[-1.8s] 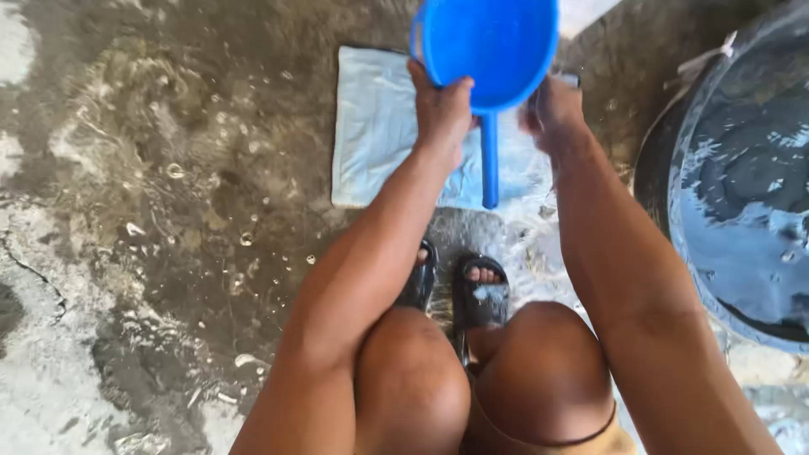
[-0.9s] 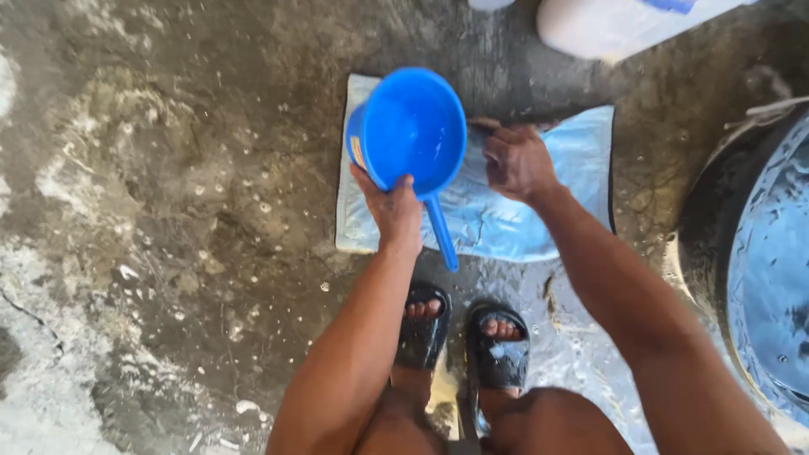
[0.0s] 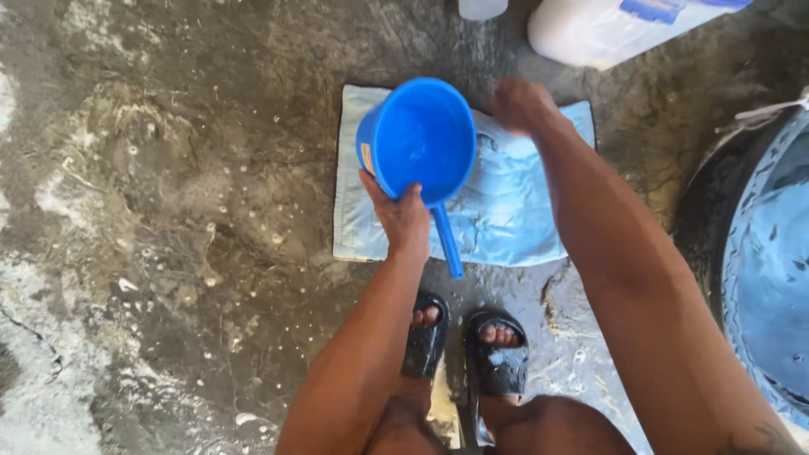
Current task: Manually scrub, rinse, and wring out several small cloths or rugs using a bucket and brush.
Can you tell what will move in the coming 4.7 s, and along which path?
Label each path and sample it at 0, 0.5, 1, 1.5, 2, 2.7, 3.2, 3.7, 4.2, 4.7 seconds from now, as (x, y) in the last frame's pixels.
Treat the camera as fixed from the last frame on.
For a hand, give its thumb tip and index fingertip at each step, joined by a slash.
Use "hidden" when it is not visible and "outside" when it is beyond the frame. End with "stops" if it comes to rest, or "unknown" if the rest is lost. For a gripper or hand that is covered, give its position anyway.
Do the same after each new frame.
blue plastic water dipper: (420, 143) (422, 146) (435, 155) (490, 149) (516, 142) (545, 155) (495, 140) (419, 132) (473, 155) (560, 211)
green scrub brush: hidden (494, 94) (502, 179) (509, 196) (557, 164) (593, 204) (582, 127) (450, 213) (554, 206) (595, 200)
left hand: (418, 187)/(363, 172) (421, 191)/(366, 176) (432, 196)/(378, 174) (475, 195)/(419, 144) (492, 194)/(448, 131) (499, 207)/(483, 137) (479, 191)/(424, 136) (419, 186)/(360, 156) (456, 206)/(401, 151) (512, 247)/(507, 179)
right hand: (491, 105)/(504, 109) (488, 96)/(512, 81) (501, 196)/(516, 153) (508, 205)/(532, 157) (532, 182)/(557, 145) (552, 228)/(564, 201) (558, 152)/(585, 137) (466, 216)/(466, 187) (542, 224)/(545, 194) (549, 225)/(567, 213)

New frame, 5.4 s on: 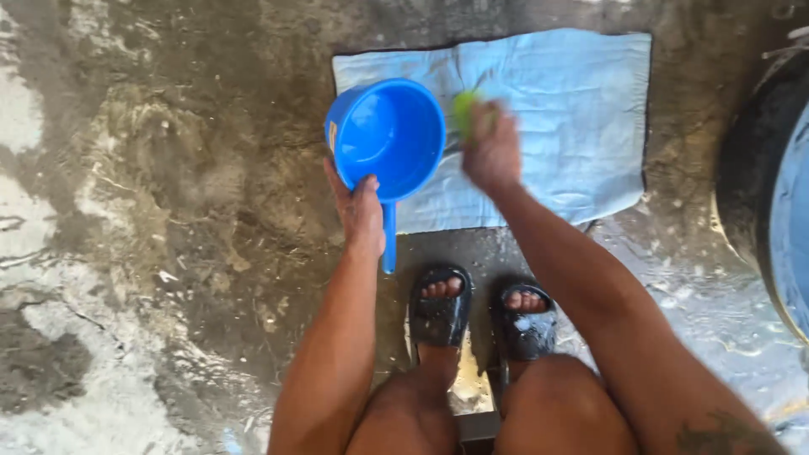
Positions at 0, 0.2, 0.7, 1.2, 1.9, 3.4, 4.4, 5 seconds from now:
blue plastic water dipper: (387, 140) (372, 144) (359, 102) (434, 117) (553, 155) outside outside (489, 92)
green scrub brush: (468, 116) (426, 185) (456, 186) (488, 187) (612, 158) (561, 209) (561, 209) (533, 184)
left hand: (372, 186)/(326, 163) (361, 184)/(332, 164) (369, 171)/(301, 128) (431, 180)/(362, 130) (507, 203)/(489, 131) (778, 242)/(775, 201) (550, 143)/(548, 139) (486, 156)/(497, 159)
right hand: (467, 156)/(469, 124) (447, 181)/(427, 156) (386, 158)/(386, 137) (499, 203)/(505, 173) (569, 190)/(606, 169) (781, 289)/(799, 279) outside/(793, 295) (522, 207)/(523, 187)

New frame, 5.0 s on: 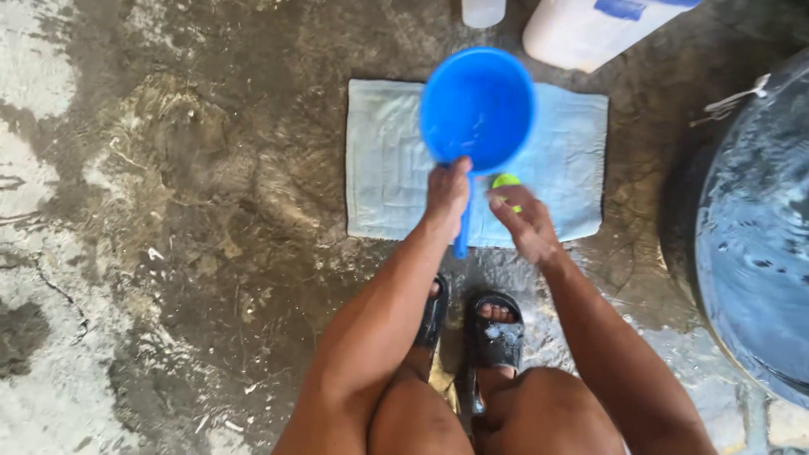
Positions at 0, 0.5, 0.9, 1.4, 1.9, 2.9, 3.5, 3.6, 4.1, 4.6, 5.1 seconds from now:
blue plastic water dipper: (478, 110) (413, 135) (398, 124) (392, 97) (387, 102) (491, 128) (568, 155) (575, 144) (587, 128) (563, 97) (498, 96)
green scrub brush: (508, 192) (474, 154) (461, 130) (457, 88) (486, 113) (536, 158) (554, 224) (582, 187) (590, 145) (599, 98) (487, 176)
left hand: (471, 162)/(479, 169) (408, 174)/(379, 157) (399, 168)/(363, 154) (404, 159)/(353, 137) (400, 156)/(346, 135) (479, 183)/(455, 157) (543, 203)/(499, 158) (544, 202)/(500, 158) (549, 192)/(510, 139) (537, 172)/(488, 129) (483, 166)/(433, 122)
right hand: (498, 205)/(500, 192) (475, 183)/(480, 174) (457, 158)/(460, 128) (444, 128)/(449, 100) (408, 171)/(413, 152) (511, 200)/(529, 176) (537, 231)/(561, 202) (551, 217)/(589, 200) (529, 200)/(550, 170) (556, 136)/(592, 120) (532, 135)/(542, 120)

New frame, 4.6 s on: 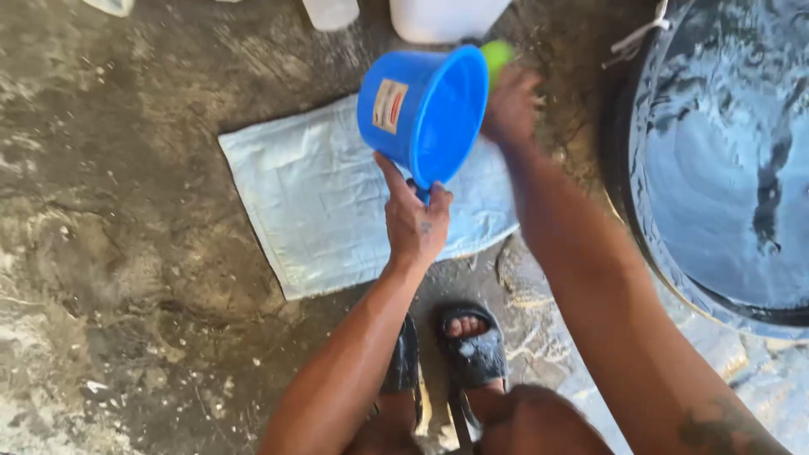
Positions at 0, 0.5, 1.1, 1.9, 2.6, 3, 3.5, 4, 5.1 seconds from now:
blue plastic water dipper: (425, 115) (343, 144) (250, 156) (211, 198) (293, 157) (253, 69) stops
green scrub brush: (497, 61) (411, 183) (348, 221) (264, 272) (393, 167) (378, 155) (461, 142) (509, 172) (492, 200)
left hand: (438, 190)/(372, 160) (379, 205)/(306, 179) (321, 217)/(242, 203) (282, 244)/(198, 237) (349, 216)/(292, 190) (317, 120)/(304, 115) (385, 261)/(362, 210) (374, 260)/(364, 227) (380, 264)/(366, 223)
right hand: (465, 120)/(497, 87) (438, 130)/(445, 107) (353, 185)/(357, 169) (302, 275)/(290, 257) (404, 172)/(406, 141) (387, 186)/(387, 136) (457, 182)/(470, 147) (495, 194)/(525, 168) (487, 227)/(501, 197)

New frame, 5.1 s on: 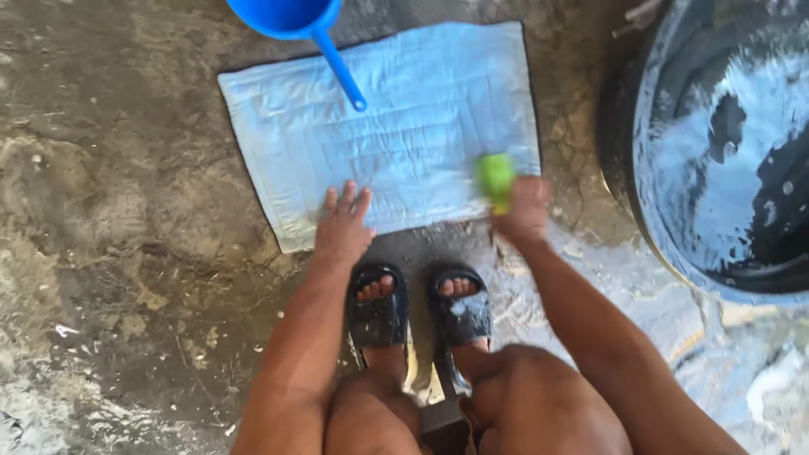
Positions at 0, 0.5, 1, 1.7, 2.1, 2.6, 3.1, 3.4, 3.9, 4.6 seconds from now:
green scrub brush: (496, 181) (515, 171) (431, 153) (436, 59) (384, 78) (345, 135) (324, 135) (292, 183) (265, 81) (255, 124)
left hand: (378, 231)/(369, 187) (369, 232)/(336, 180) (370, 234)/(334, 182) (371, 230)/(336, 178) (372, 229)/(336, 176) (373, 233)/(338, 180) (374, 236)/(338, 183) (371, 236)/(335, 188) (371, 234)/(337, 181) (367, 233)/(334, 181)
right hand: (487, 206)/(505, 178) (498, 198)/(520, 183) (435, 168)/(442, 134) (435, 99)/(434, 73) (394, 116)/(402, 86) (377, 144)/(368, 119) (362, 122)/(346, 98) (321, 191)/(279, 161) (287, 132)/(243, 88) (294, 117)/(242, 82)

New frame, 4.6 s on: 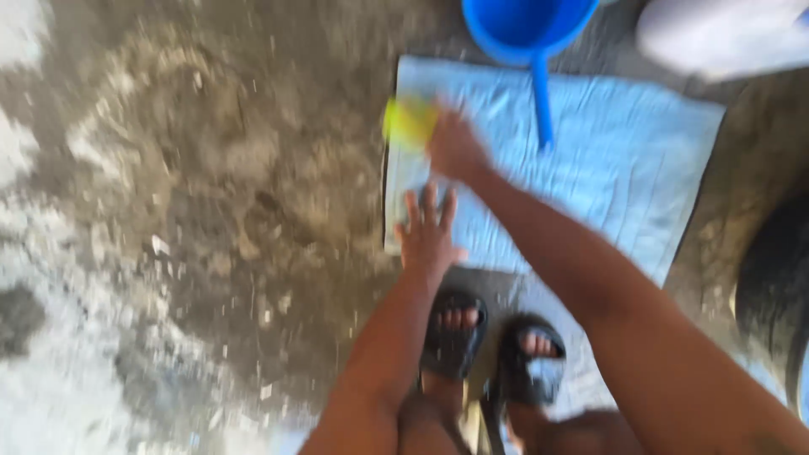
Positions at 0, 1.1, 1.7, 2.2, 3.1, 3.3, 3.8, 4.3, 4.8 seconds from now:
green scrub brush: (410, 123) (408, 209) (523, 279) (581, 281) (733, 223) (629, 249) (710, 167) (573, 120) (522, 243)
left hand: (466, 262)/(455, 201) (392, 180)/(389, 171) (506, 283)/(530, 235) (498, 260)/(510, 215) (498, 256)/(492, 181) (497, 261)/(489, 186) stops
right hand: (449, 128)/(416, 79) (425, 241)/(407, 223) (548, 313)/(519, 280) (601, 292)/(596, 257) (688, 243)/(757, 233) (627, 262)/(675, 240) (675, 184)/(691, 171) (570, 161)/(592, 131) (585, 238)/(588, 218)

